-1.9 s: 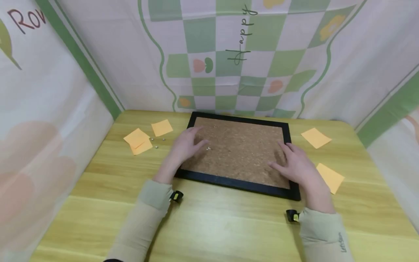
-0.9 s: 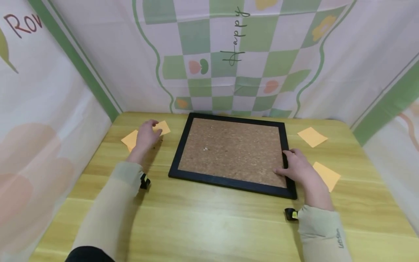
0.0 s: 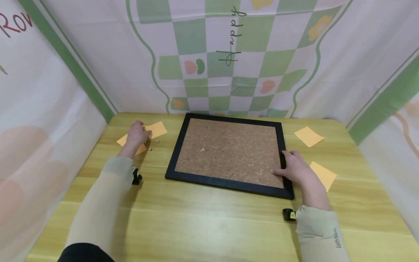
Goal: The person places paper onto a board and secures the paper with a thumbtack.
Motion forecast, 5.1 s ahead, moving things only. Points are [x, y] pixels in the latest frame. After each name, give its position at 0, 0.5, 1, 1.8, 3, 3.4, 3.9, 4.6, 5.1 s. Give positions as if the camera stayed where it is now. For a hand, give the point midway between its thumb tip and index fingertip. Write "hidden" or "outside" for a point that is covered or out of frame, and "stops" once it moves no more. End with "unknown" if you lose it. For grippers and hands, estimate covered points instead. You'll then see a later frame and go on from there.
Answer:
orange sticky note: [156, 130] [156, 130] [157, 130] [158, 123] [172, 124] [177, 127] [182, 136] [188, 149] [189, 153]
left hand: [155, 127] [155, 129] [157, 130] [159, 124] [172, 124] [177, 125] [183, 129] [194, 139] [198, 144]

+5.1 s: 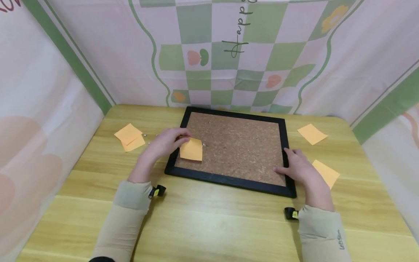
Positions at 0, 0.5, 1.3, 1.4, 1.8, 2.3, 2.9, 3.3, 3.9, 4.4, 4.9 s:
orange sticky note: [191, 149] [191, 153] [189, 156] stops
left hand: [199, 139] [202, 143] [200, 148] [200, 148] [200, 149] stops

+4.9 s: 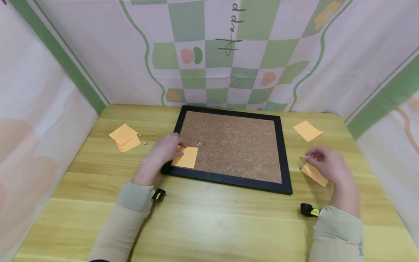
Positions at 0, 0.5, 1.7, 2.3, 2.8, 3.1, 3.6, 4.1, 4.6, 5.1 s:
silver thumbtack: [301, 168] [301, 168] [301, 169] [303, 162] [301, 159] [297, 157] [290, 158] [284, 158] [280, 157] [275, 153]
left hand: [194, 151] [194, 151] [195, 153] [199, 157] [200, 156] [200, 156] [200, 156] [200, 156] [197, 155] [192, 154]
right hand: [313, 158] [310, 170] [311, 170] [312, 164] [308, 158] [305, 155] [301, 154] [294, 155] [288, 154] [284, 149]

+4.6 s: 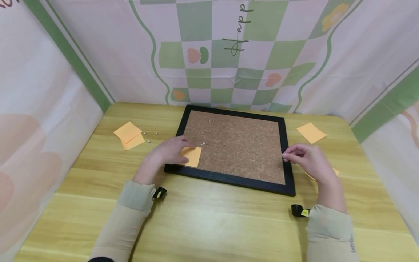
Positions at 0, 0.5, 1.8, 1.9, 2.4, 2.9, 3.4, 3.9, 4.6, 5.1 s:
silver thumbtack: [284, 159] [279, 154] [226, 154] [221, 153] [205, 151] [198, 150] [193, 150] stops
left hand: [200, 154] [196, 153] [193, 152] stops
right hand: [292, 155] [288, 151] [235, 153] [230, 152] [214, 150] [206, 146] [201, 148] stops

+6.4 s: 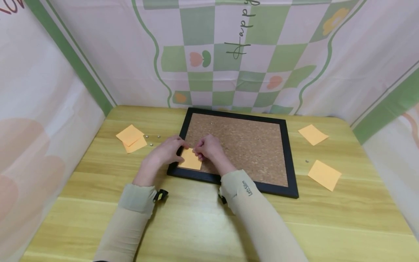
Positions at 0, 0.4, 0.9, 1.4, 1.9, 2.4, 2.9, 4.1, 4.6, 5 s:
right hand: [203, 151] [203, 152] [203, 152] [204, 152] [214, 149] [220, 149] [248, 147] [323, 159] [333, 165] [333, 169]

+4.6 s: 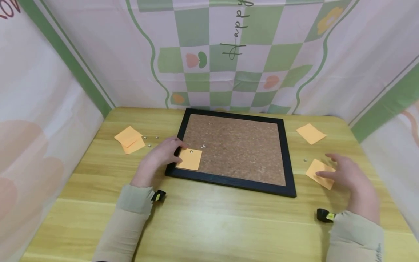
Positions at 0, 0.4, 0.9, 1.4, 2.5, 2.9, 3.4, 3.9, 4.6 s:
orange sticky note: [321, 174] [321, 174] [322, 174] [320, 175] [323, 169] [317, 166] [292, 162] [261, 158] [226, 161]
right hand: [330, 163] [331, 167] [331, 169] [334, 168] [339, 160] [333, 156] [308, 153] [275, 148] [240, 151]

